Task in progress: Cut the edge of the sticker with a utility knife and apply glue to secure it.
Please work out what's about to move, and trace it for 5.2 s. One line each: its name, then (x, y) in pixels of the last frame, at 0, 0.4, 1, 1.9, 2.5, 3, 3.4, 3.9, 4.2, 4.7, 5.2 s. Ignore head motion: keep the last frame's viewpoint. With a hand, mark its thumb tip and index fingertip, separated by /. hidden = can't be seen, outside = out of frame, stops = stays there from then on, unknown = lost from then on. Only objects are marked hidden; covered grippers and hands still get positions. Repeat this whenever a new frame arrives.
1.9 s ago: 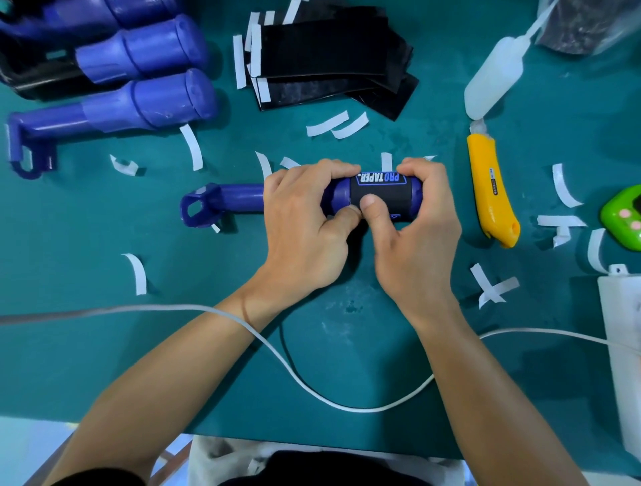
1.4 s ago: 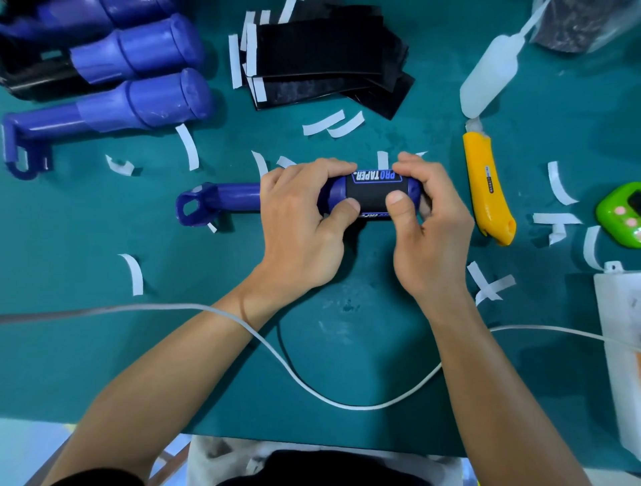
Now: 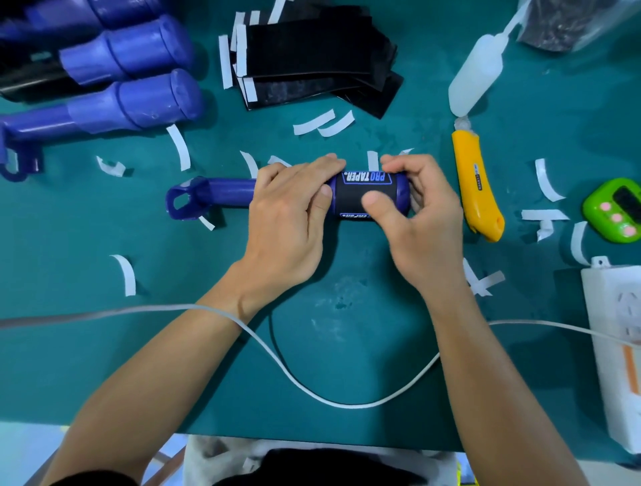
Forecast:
blue pump with black ProTaper label: (304, 194) (303, 194) (307, 196) (304, 199) (302, 183) stops
yellow utility knife: (476, 180) (476, 180) (476, 180) (472, 174) (411, 217) (369, 228) (368, 233) (377, 229) (369, 228) (377, 233) (463, 207)
left hand: (319, 179)/(335, 162) (312, 196)/(330, 159) (337, 195)/(358, 149) (325, 217)/(324, 170) (302, 187)/(282, 173) (302, 177)/(285, 159) stops
right hand: (375, 196)/(383, 171) (388, 193)/(379, 170) (385, 199)/(379, 175) (447, 177)/(484, 170) (414, 222)/(408, 203) (367, 233)/(372, 195) (369, 237)/(369, 206) (377, 236)/(381, 198) (366, 235)/(370, 195) (376, 238)/(373, 207) (448, 210)/(479, 179)

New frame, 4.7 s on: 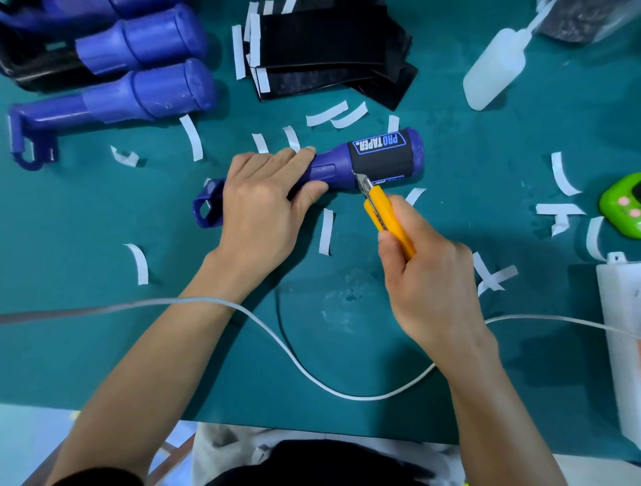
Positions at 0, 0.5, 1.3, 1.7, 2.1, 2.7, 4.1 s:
yellow utility knife: (392, 224) (480, 200) (464, 196) stops
right hand: (389, 230)/(386, 200) (463, 203)/(494, 172) (378, 178)/(368, 193) (374, 172)/(364, 183) (383, 178)/(372, 177) (363, 194)/(355, 202) (377, 206)/(395, 218)

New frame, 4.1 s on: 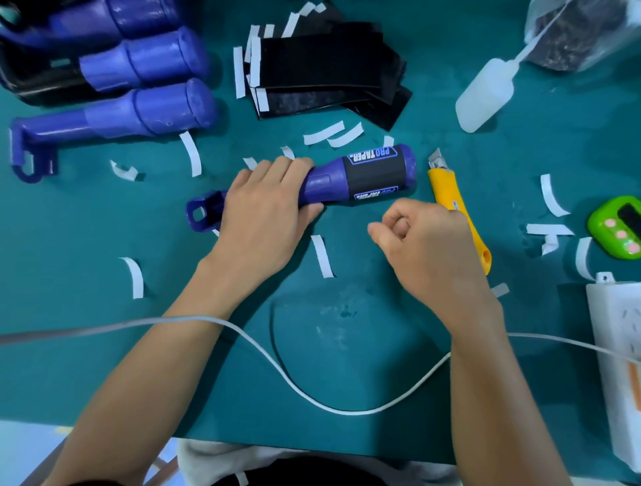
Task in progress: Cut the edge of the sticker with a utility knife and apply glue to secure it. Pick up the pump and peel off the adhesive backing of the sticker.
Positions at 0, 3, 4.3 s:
blue pump with black ProTaper label: (309, 187) outside outside
left hand: (317, 198)/(302, 166) outside outside
right hand: (371, 223)/(388, 236) outside outside

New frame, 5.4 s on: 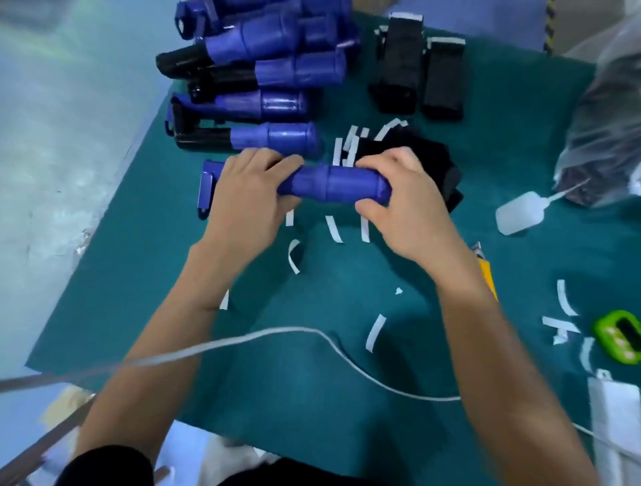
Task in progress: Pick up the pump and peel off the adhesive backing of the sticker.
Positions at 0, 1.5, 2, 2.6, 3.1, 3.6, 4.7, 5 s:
plain blue pump: (296, 180) (373, 245) stops
black ProTaper sticker with white backing strip: hidden (409, 291) (417, 304) (417, 299) (416, 311) (400, 327) (408, 323) (419, 318)
left hand: (293, 199)/(292, 163) (389, 265)/(389, 241) (390, 268)/(394, 267) (400, 284)/(400, 276) (397, 276)/(407, 265) (399, 281)/(393, 277) (393, 278)/(407, 274) (403, 290)/(412, 270)
right hand: (361, 205)/(357, 169) (414, 291)/(401, 279) (422, 280)/(421, 287) (397, 289)/(408, 285) (413, 294)/(405, 288) (400, 292)/(389, 288) (411, 286)/(415, 286) (426, 282)/(432, 285)

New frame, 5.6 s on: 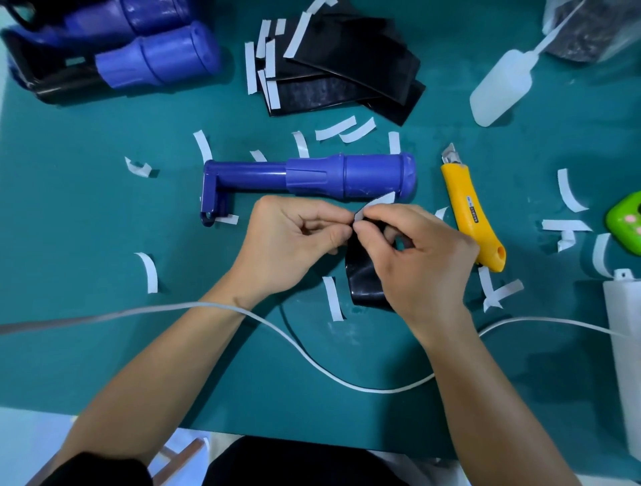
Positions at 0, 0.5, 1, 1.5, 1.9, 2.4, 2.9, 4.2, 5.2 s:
black ProTaper sticker with white backing strip: (365, 262) (357, 267) (361, 266) (360, 269) (370, 269) (369, 270) (377, 281) (352, 280) (347, 262)
left hand: (351, 228)/(363, 213) (348, 229)/(354, 220) (347, 231)/(356, 221) (350, 233)/(358, 225) (347, 235)/(357, 225) (347, 233)/(356, 223) (348, 235)/(355, 225) (355, 230)/(354, 223) (322, 198)/(330, 200)
right hand: (366, 212)/(366, 213) (374, 216)/(368, 232) (372, 219)/(365, 226) (378, 213)/(376, 239) (374, 220)/(363, 222) (368, 221)/(361, 218) (371, 222)/(362, 222) (361, 227)/(359, 230) (365, 218)/(364, 219)

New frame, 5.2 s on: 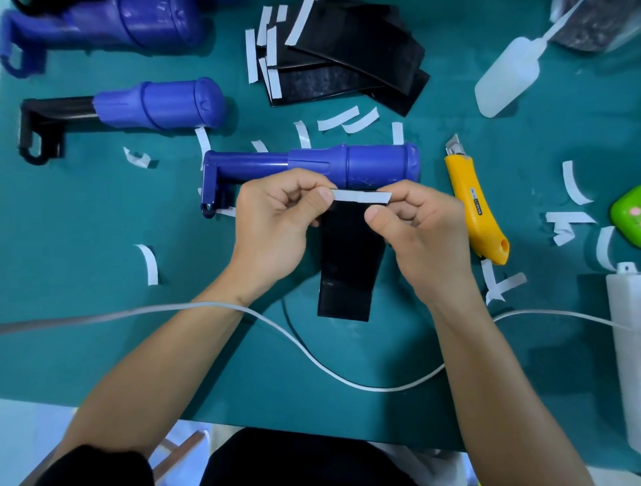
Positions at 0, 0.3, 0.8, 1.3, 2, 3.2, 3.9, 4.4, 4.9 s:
black ProTaper sticker with white backing strip: (350, 255) (349, 252) (354, 265) (353, 270) (348, 271) stops
left hand: (325, 190)/(333, 192) (332, 187)/(331, 186) (337, 194)/(336, 196) (339, 194)/(338, 198) (332, 195)/(330, 209) (328, 204)/(335, 206) (331, 204)/(337, 201) (322, 204)/(330, 207) (326, 203)/(329, 208)
right hand: (368, 211)/(367, 211) (368, 204)/(366, 213) (366, 212)/(361, 227) (360, 211)/(354, 227) (356, 215)/(351, 232) (355, 216)/(348, 229) (357, 216)/(350, 231) (352, 219)/(343, 233) (351, 219)/(339, 230)

